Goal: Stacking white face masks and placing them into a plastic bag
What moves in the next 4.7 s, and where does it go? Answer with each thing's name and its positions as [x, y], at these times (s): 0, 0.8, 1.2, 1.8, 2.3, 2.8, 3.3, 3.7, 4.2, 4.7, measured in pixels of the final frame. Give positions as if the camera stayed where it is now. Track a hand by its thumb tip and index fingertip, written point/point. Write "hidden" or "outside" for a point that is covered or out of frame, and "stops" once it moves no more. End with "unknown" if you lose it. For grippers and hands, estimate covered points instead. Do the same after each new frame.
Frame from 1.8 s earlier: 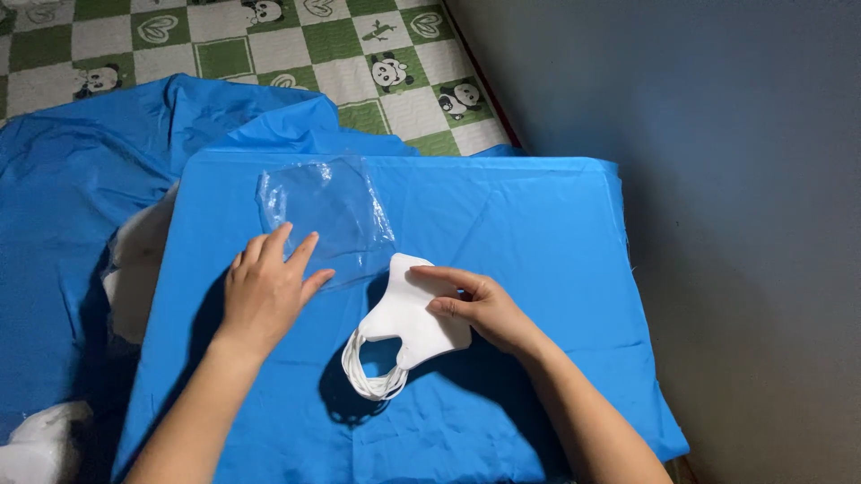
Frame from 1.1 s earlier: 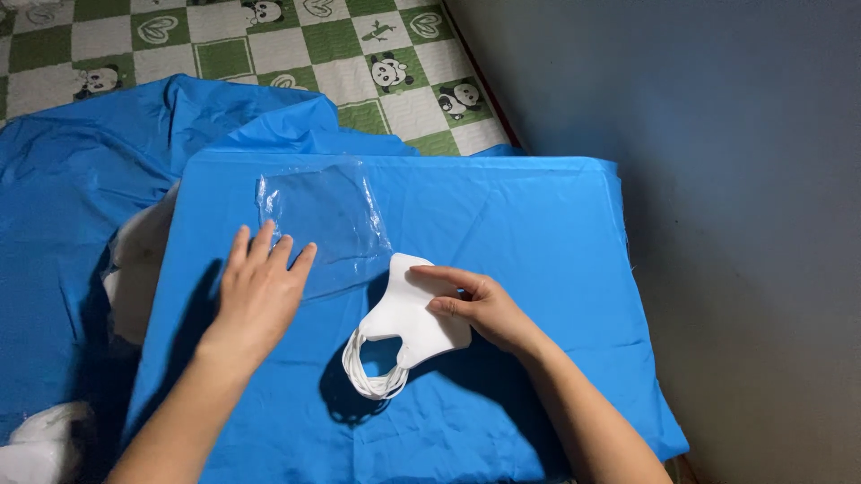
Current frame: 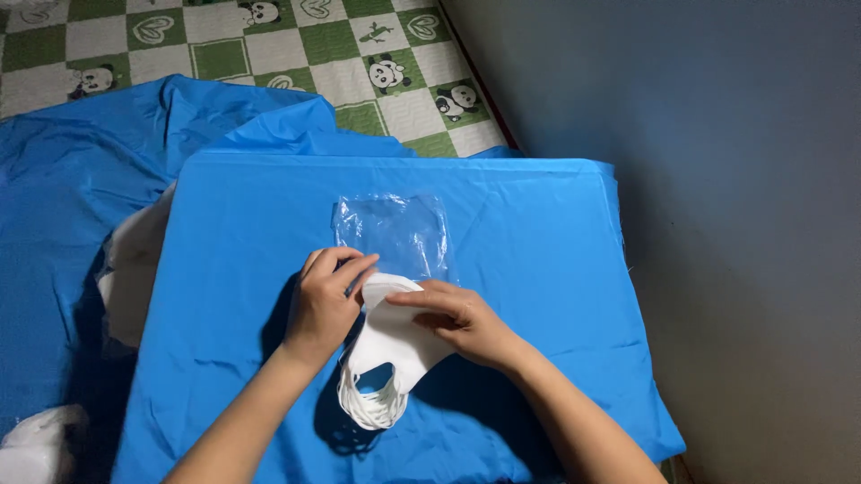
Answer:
clear plastic bag: [393, 242] [392, 236] [393, 239] [391, 234] [380, 227] [379, 229] [383, 227] [387, 221] [390, 222] [376, 226]
stack of white face masks: [394, 339] [389, 336] [387, 332] [390, 330] [380, 315] [376, 311] [380, 296] [390, 277] [398, 270] [395, 246]
left hand: [371, 269]/[376, 258] [370, 269]/[364, 245] [374, 279]/[338, 233] [395, 300]/[389, 280] [383, 289]/[380, 276] [379, 280]/[377, 271] [363, 265]/[369, 277] [346, 271]/[352, 254] [351, 287]/[375, 247] [358, 293]/[380, 249]
right hand: [413, 325]/[391, 300] [410, 315]/[389, 290] [411, 314]/[395, 283] [406, 307]/[395, 273] [432, 350]/[384, 285] [415, 307]/[379, 283] [412, 288]/[378, 270] [427, 276]/[390, 252] [416, 281]/[372, 255] [414, 259]/[365, 229]

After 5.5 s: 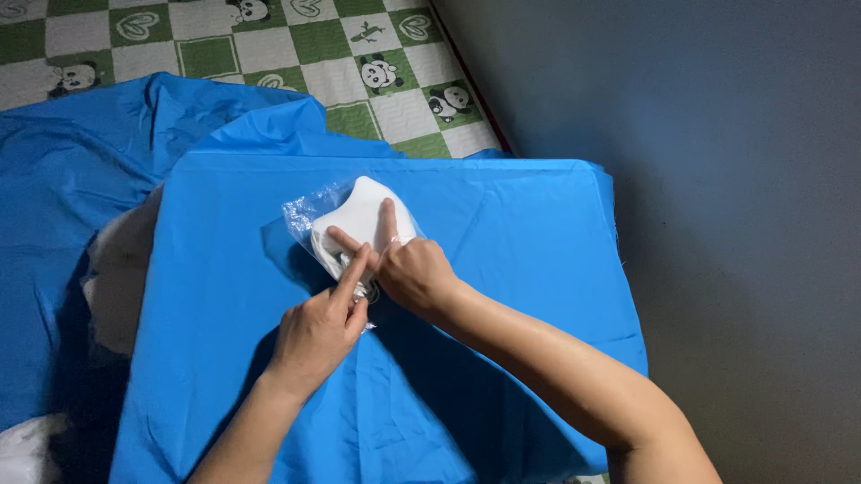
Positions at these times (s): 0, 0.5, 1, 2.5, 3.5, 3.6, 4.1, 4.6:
clear plastic bag: [354, 242] [364, 247] [378, 257] stops
stack of white face masks: [363, 231] [372, 234] [385, 240] stops
left hand: [359, 304]/[368, 244] [355, 318]/[359, 254] [381, 292]/[358, 247] [372, 299]/[368, 247] [349, 201]/[353, 183] [346, 203]/[353, 191] [335, 197]/[336, 194] [396, 305]/[392, 243]
right hand: [388, 263]/[337, 234] [404, 264]/[385, 221] [432, 291]/[419, 256] [402, 331]/[393, 316] [394, 355]/[379, 330] stops

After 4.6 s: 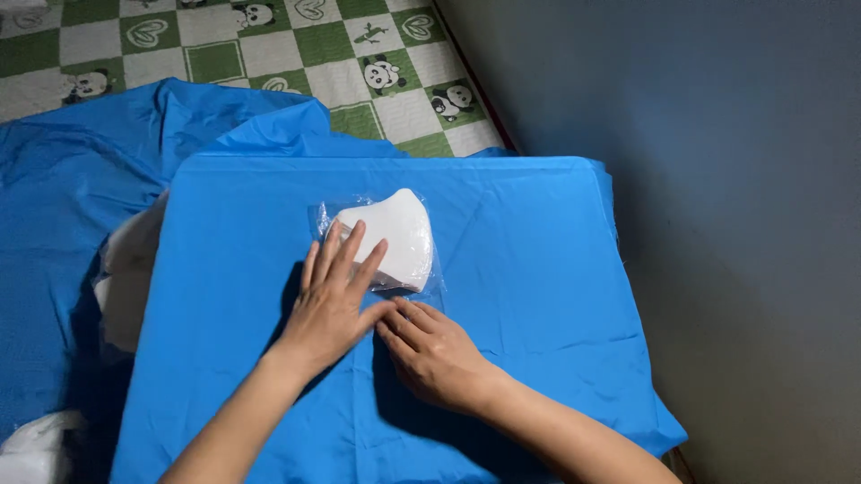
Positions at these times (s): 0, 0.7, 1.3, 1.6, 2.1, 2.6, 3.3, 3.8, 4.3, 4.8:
clear plastic bag: [379, 255] [366, 266] [365, 265] [362, 263] [364, 253] [375, 249] [259, 253] [88, 295] [106, 280] [106, 280]
stack of white face masks: [385, 242] [369, 250] [368, 249] [364, 247] [368, 250] [377, 248] [258, 253] [88, 295] [115, 282] [115, 282]
left hand: [391, 303]/[386, 242] [366, 285]/[328, 229] [363, 286]/[380, 271] [371, 332]/[360, 300] [354, 303]/[351, 300] [354, 274]/[324, 241] [237, 298]/[244, 284] [111, 312]/[103, 298] [59, 382]/[31, 382] outside
right hand: [394, 351]/[377, 326] [387, 358]/[374, 334] [436, 341]/[418, 325] [444, 327]/[419, 313] [440, 280]/[434, 278] [435, 266]/[439, 265] [439, 266]/[433, 259] [438, 268]/[429, 260] [446, 271]/[435, 260] [443, 274]/[432, 260]

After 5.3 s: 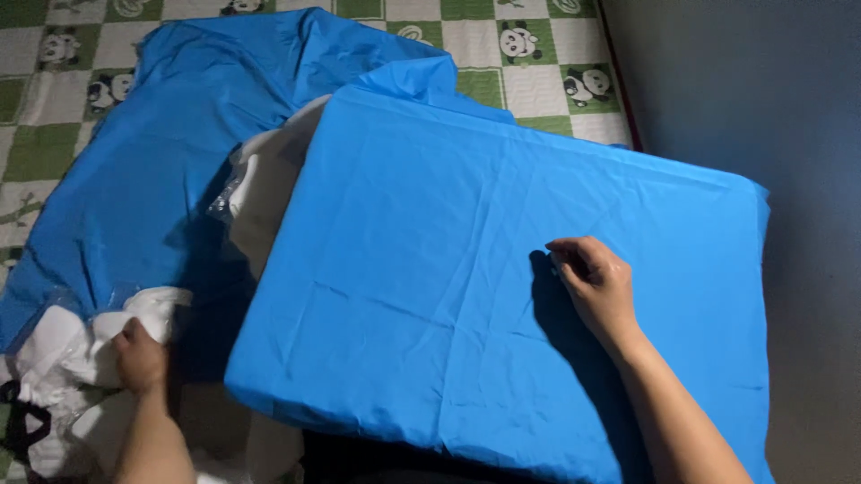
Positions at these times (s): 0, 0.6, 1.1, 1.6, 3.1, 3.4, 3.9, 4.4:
clear plastic bag: [124, 343] [39, 334] [480, 268] [569, 210] [390, 174] [380, 173] [369, 187] [369, 187]
stack of white face masks: [124, 343] [36, 325] [494, 265] [576, 217] [683, 241] stops
left hand: [145, 331]/[137, 315] outside/[2, 389] [440, 242]/[448, 197] [486, 215]/[488, 202] [411, 136]/[378, 96] [413, 219]/[418, 166] [483, 253]/[519, 214] [493, 248]/[515, 233]
right hand: [562, 261]/[550, 248] [554, 253]/[546, 245] [540, 277]/[530, 228] [600, 248]/[595, 225] [713, 237]/[734, 216] [703, 234]/[731, 214] [698, 244]/[738, 225] [712, 246]/[738, 227]

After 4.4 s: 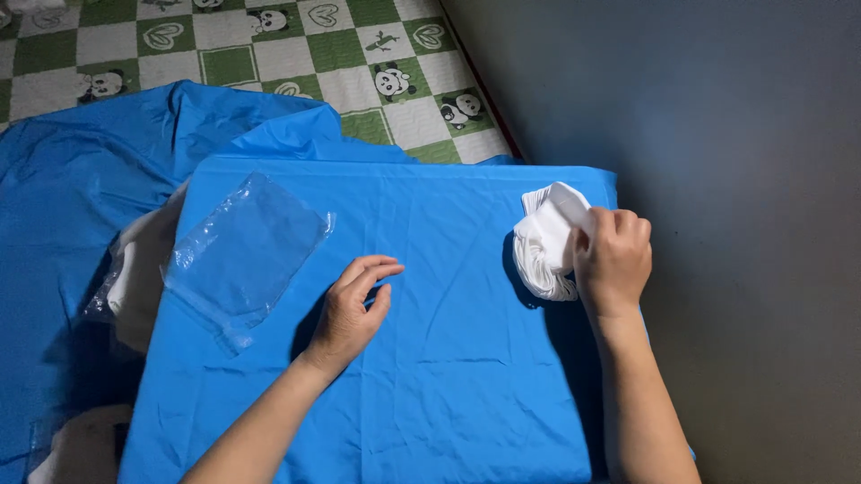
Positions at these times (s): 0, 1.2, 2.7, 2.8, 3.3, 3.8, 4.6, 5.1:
white face mask: [566, 219] [438, 261] [430, 258] [430, 258] [430, 258] [430, 258] [430, 258] hidden
white face mask: hidden hidden [567, 221] [565, 219] [564, 220] [562, 219] [462, 259] [440, 260]
left hand: [389, 285]/[405, 267] [368, 265]/[377, 257] [377, 271]/[380, 257] [376, 270]/[379, 257] [376, 266]/[378, 254] [376, 267]/[377, 254] [411, 295]/[395, 216] [373, 267]/[383, 247]
right hand: [584, 234]/[596, 215] [470, 263]/[461, 245] [565, 247]/[608, 211] [564, 246]/[604, 213] [567, 247]/[604, 207] [566, 247]/[595, 205] [511, 272]/[509, 248] [477, 266]/[475, 232]

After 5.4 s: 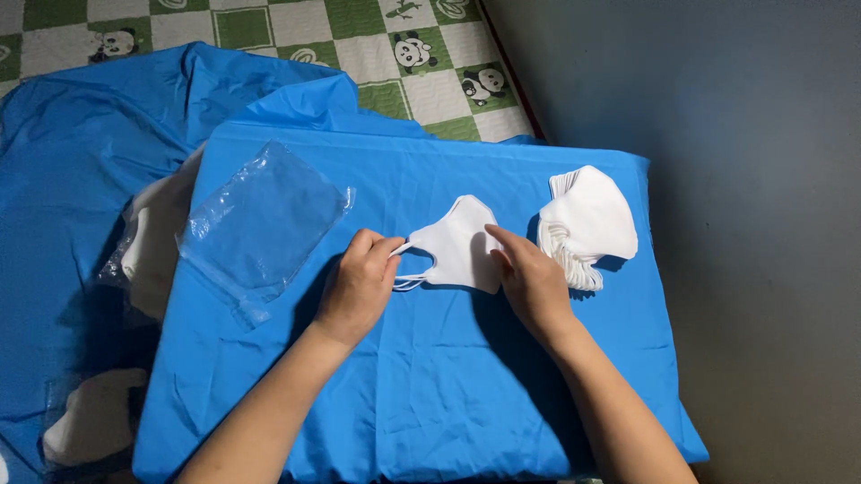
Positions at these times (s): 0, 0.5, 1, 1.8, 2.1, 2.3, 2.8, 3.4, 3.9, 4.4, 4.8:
white face mask: hidden hidden hidden [594, 206] [592, 207] [590, 207] [587, 207] [586, 207] [589, 207] [589, 210] [486, 239]
left hand: [394, 260]/[400, 242] [391, 253]/[397, 234] [392, 257]/[399, 236] [398, 247]/[399, 231] [396, 247]/[398, 230] [396, 248]/[399, 232] [397, 247]/[399, 230] [397, 247]/[399, 229] [397, 247]/[399, 228] [397, 246]/[396, 225] [434, 287]/[417, 208]
right hand: [494, 251]/[488, 225] [494, 253]/[483, 238] [496, 253]/[488, 239] [596, 235]/[637, 205] [598, 237]/[634, 206] [600, 233]/[633, 201] [602, 235]/[630, 193] [601, 238]/[622, 194] [602, 234]/[626, 199] [634, 213]/[630, 213] [531, 251]/[528, 235]

